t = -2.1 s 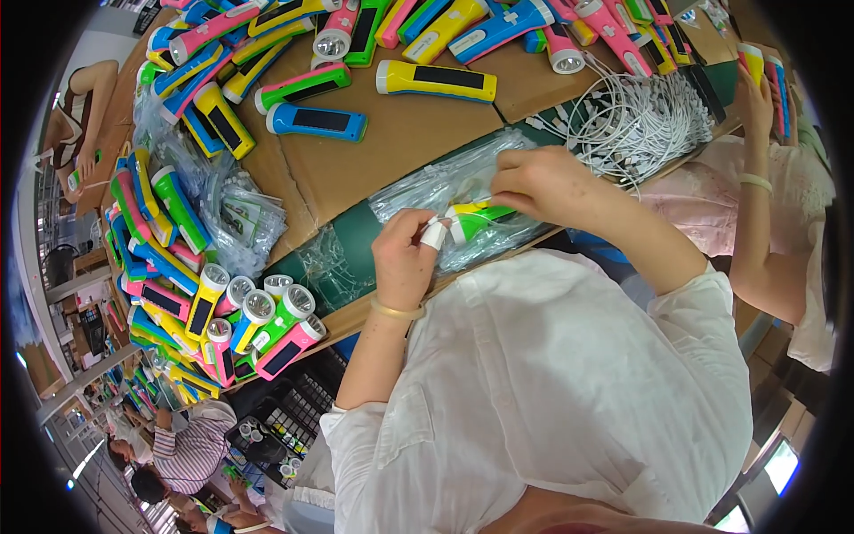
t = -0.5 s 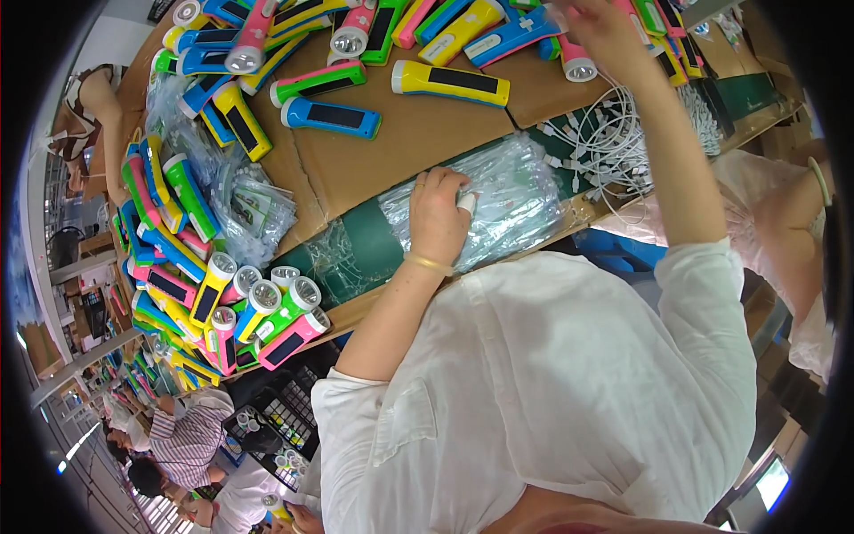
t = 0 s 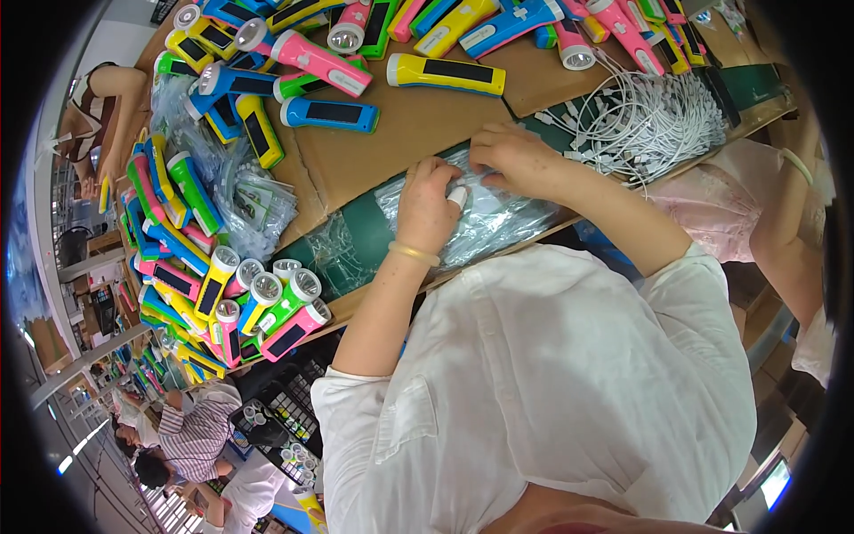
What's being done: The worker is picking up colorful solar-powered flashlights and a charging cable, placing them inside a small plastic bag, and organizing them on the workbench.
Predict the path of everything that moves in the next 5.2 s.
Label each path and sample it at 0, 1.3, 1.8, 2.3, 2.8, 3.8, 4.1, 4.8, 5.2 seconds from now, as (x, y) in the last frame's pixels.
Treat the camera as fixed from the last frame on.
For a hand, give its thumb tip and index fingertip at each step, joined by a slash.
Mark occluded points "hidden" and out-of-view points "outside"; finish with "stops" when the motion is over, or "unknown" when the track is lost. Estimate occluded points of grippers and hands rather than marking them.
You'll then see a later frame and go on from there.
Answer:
yellow and blue flashlight: (447, 75) (447, 75) (449, 74) (478, 165) (512, 214) (505, 204) (507, 206) (503, 205) (492, 214)
clear plastic bag: (483, 198) (477, 203) (502, 200) (492, 213) (507, 220) (504, 209) (506, 211) (502, 206) (486, 214)
white charging cable: hidden hidden hidden hidden hidden (571, 14) (569, 89) (544, 160) (469, 192)
left hand: (457, 189)/(458, 178) (432, 217)/(437, 205) (462, 246)/(479, 232) (455, 229)/(465, 218) (472, 234)/(476, 227) (455, 221)/(449, 211) (458, 225)/(453, 216) (451, 226)/(449, 217) (433, 226)/(423, 217)
right hand: (489, 180)/(481, 169) (497, 185)/(493, 178) (461, 100)/(454, 61) (487, 198)/(490, 155) (500, 224)/(492, 206) (612, 26)/(622, 35) (592, 86)/(592, 98) (560, 165)/(570, 167) (510, 204)/(515, 197)

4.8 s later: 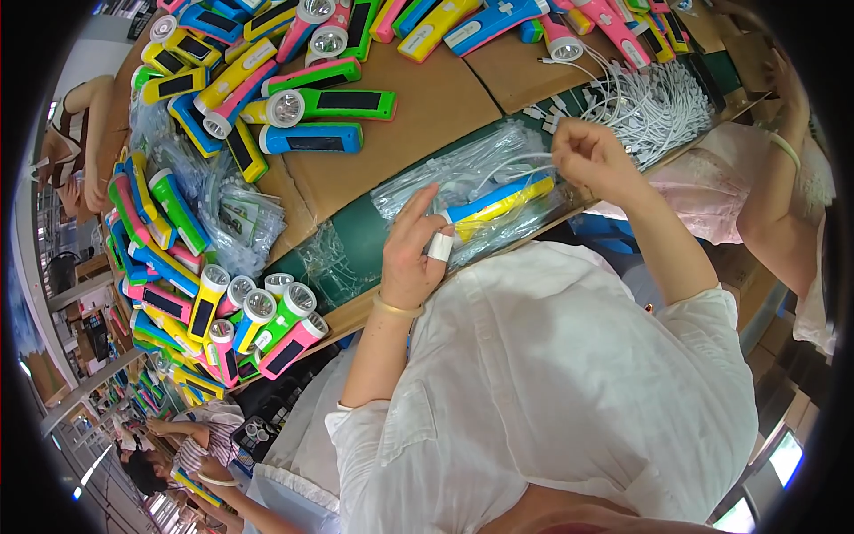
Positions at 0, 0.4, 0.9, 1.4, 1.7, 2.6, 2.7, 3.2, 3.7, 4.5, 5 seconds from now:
yellow and blue flashlight: (498, 204) (487, 214) (482, 214) (479, 217) (478, 218) (538, 36) hidden hidden hidden hidden hidden
clear plastic bag: (496, 206) (480, 214) (480, 220) (480, 224) (481, 224) (538, 25) hidden hidden hidden hidden hidden
white charging cable: (536, 156) (462, 194) (449, 191) (449, 193) (447, 206) hidden hidden hidden hidden hidden hidden
left hand: (446, 230)/(443, 220) (427, 230)/(416, 222) (437, 224)/(437, 213) (434, 225)/(433, 214) (433, 222)/(432, 211) (427, 208)/(424, 196) (433, 196)/(436, 176) (441, 197)/(437, 187) (439, 204)/(442, 187) (426, 217)/(421, 206) (418, 218)/(414, 208)
right hand: (553, 160)/(563, 161) (505, 203)/(509, 195) (463, 204)/(460, 188) (467, 204)/(463, 195) (467, 213)/(457, 202) (591, 16)/(587, 14) outside (471, 176)/(456, 158) (470, 179)/(466, 169) (458, 197)/(439, 194) (464, 199)/(448, 198)

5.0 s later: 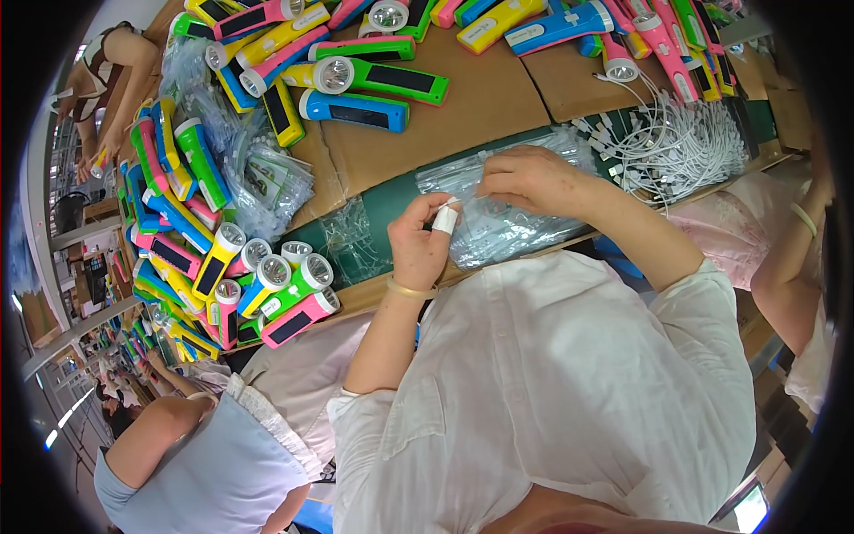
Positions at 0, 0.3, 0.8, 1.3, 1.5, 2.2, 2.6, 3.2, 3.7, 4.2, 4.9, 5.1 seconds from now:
green and pink flashlight: (394, 80) (394, 80) (419, 86) (506, 171) (525, 197) (535, 205) (529, 207) (529, 205) (511, 212) (525, 204) hidden hidden
clear plastic bag: (502, 210) (510, 205) (531, 211) (528, 225) (521, 221) (531, 206) (527, 208) (526, 205) (507, 219) (513, 205) hidden hidden
white charging cable: hidden hidden hidden hidden hidden (650, 103) (686, 83) (568, 179) (477, 191) hidden hidden hidden
left hand: (450, 208)/(448, 198) (462, 218)/(467, 208) (492, 240)/(504, 234) (488, 231)/(497, 222) (477, 234)/(482, 227) (482, 219)/(481, 211) (476, 213)/(475, 203) (478, 215)/(472, 204) (457, 218)/(454, 201) (425, 218)/(423, 201) (479, 192)/(481, 182) (478, 192)/(479, 183)
right hand: (500, 197)/(485, 194) (531, 181)/(534, 173) (425, 103)/(419, 65) (511, 203)/(499, 160) (551, 214)/(535, 182) (664, 119)/(662, 113) (715, 83)/(710, 85) (582, 177)/(592, 178) (483, 214)/(489, 202) (571, 166)/(573, 157) (575, 63)/(565, 41) (509, 181)/(499, 170)

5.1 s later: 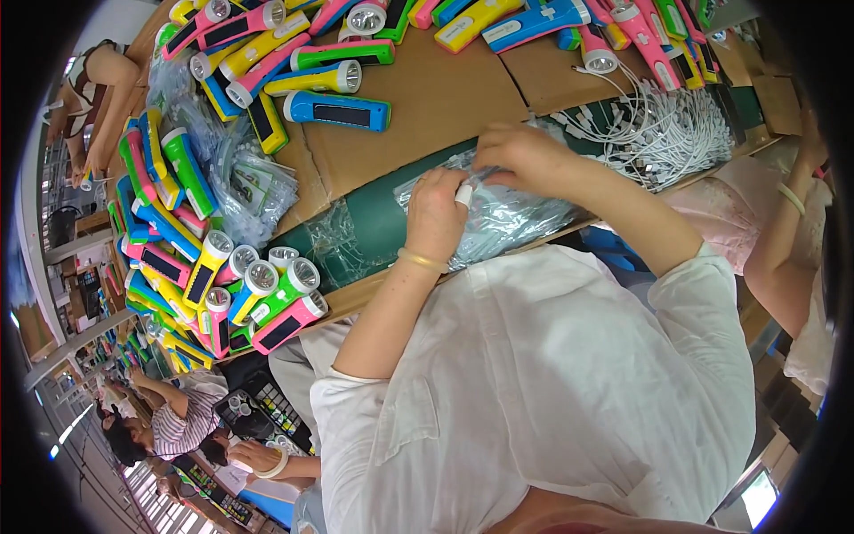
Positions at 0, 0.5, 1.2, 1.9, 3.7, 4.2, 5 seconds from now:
blue and green flashlight: (338, 111) (338, 111) (338, 111) (500, 120) (506, 206) (484, 223) (613, 12)
clear plastic bag: (494, 198) (484, 210) (489, 202) (517, 210) (502, 206) (485, 226) (613, 15)
white charging cable: hidden hidden hidden hidden (538, 167) (450, 200) hidden
left hand: (461, 190)/(462, 180) (434, 209)/(428, 199) (437, 221)/(444, 203) (468, 236)/(487, 228) (452, 224)/(446, 214) (433, 224)/(430, 216) (452, 192)/(446, 178)
right hand: (491, 178)/(481, 166) (469, 196)/(448, 193) (396, 118)/(393, 98) (504, 161)/(491, 110) (553, 167)/(568, 169) (459, 221)/(452, 202) (652, 5)/(649, 0)

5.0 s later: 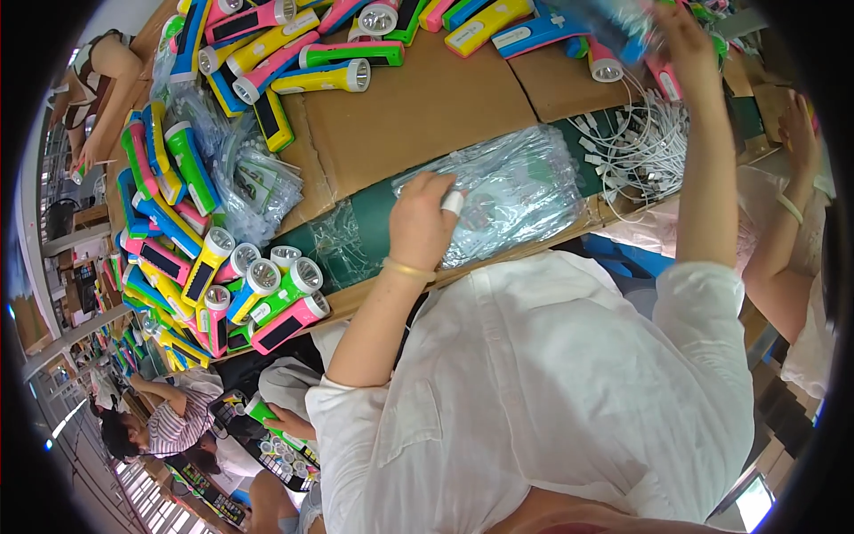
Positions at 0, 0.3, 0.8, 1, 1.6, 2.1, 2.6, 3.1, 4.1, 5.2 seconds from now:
yellow and blue flashlight: (320, 79) (320, 79) (320, 79) (320, 79) (320, 79) (321, 84) (517, 149) (490, 210) (523, 218) (517, 209)
clear plastic bag: hidden hidden (499, 205) (481, 210) (490, 215) (503, 205) (513, 210) (512, 222) (513, 226) (512, 210)
left hand: (454, 196)/(448, 182) (455, 197)/(461, 181) (457, 205)/(460, 195) (435, 222)/(431, 213) (443, 231)/(448, 219) (483, 249)/(498, 241) (466, 227)/(479, 217) (470, 227)/(478, 214) (485, 225)/(488, 216) (462, 222)/(454, 215)
right hand: (652, 12)/(649, 8) (604, 0)/outside (487, 190)/(487, 182) (492, 185)/(485, 176) (485, 201)/(479, 196) (356, 96)/(328, 69) (564, 113)/(529, 113) (515, 223)/(477, 180) (523, 224)/(505, 202) (640, 128)/(644, 129)

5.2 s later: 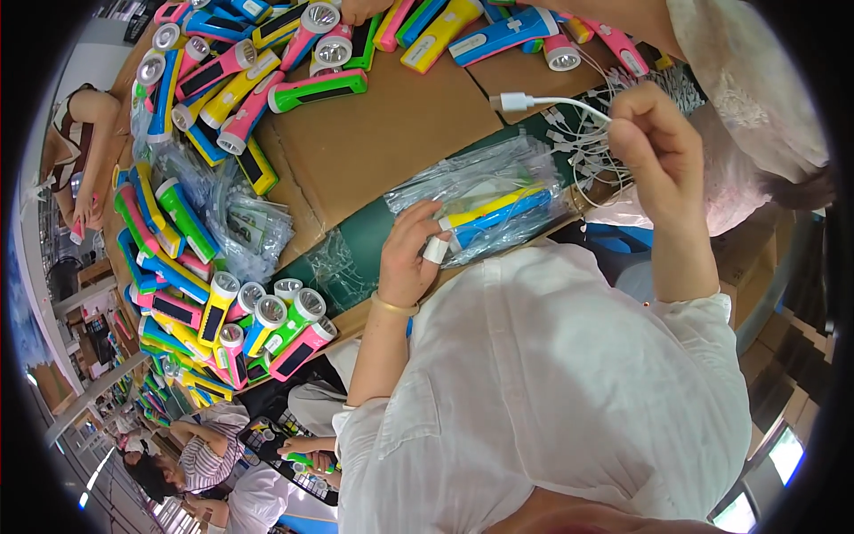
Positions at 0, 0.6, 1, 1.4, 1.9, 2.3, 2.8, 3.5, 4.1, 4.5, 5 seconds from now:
yellow and blue flashlight: (496, 215) (496, 219) (497, 218) (484, 223) (481, 236) (502, 225) (515, 61) hidden hidden hidden hidden
clear plastic bag: (494, 215) (494, 218) (495, 216) (480, 221) (478, 241) (489, 220) (505, 44) hidden hidden hidden hidden
white charging cable: (598, 113) (579, 152) (536, 171) (478, 200) hidden hidden hidden hidden hidden hidden hidden
clear plastic bag: hidden hidden hidden hidden hidden hidden hidden (505, 198) (491, 217) (493, 222) (508, 204)
left hand: (447, 234)/(438, 228) (447, 238)/(439, 231) (448, 238)/(440, 230) (429, 238)/(421, 227) (431, 239)/(432, 229) (433, 250)/(431, 245) (450, 219)/(444, 196) (470, 192)/(468, 179) (448, 215)/(444, 206) (450, 229)/(454, 220) (481, 253)/(497, 243)
right hand: (601, 127)/(605, 126) (583, 161)/(589, 160) (546, 180)/(556, 178) (496, 208)/(501, 199) (447, 238)/(449, 223) (517, 205)/(522, 195) (567, 36)/(567, 32) (496, 179)/(485, 163) (477, 206)/(461, 201) (488, 211)/(484, 201) (542, 50)/(516, 19)

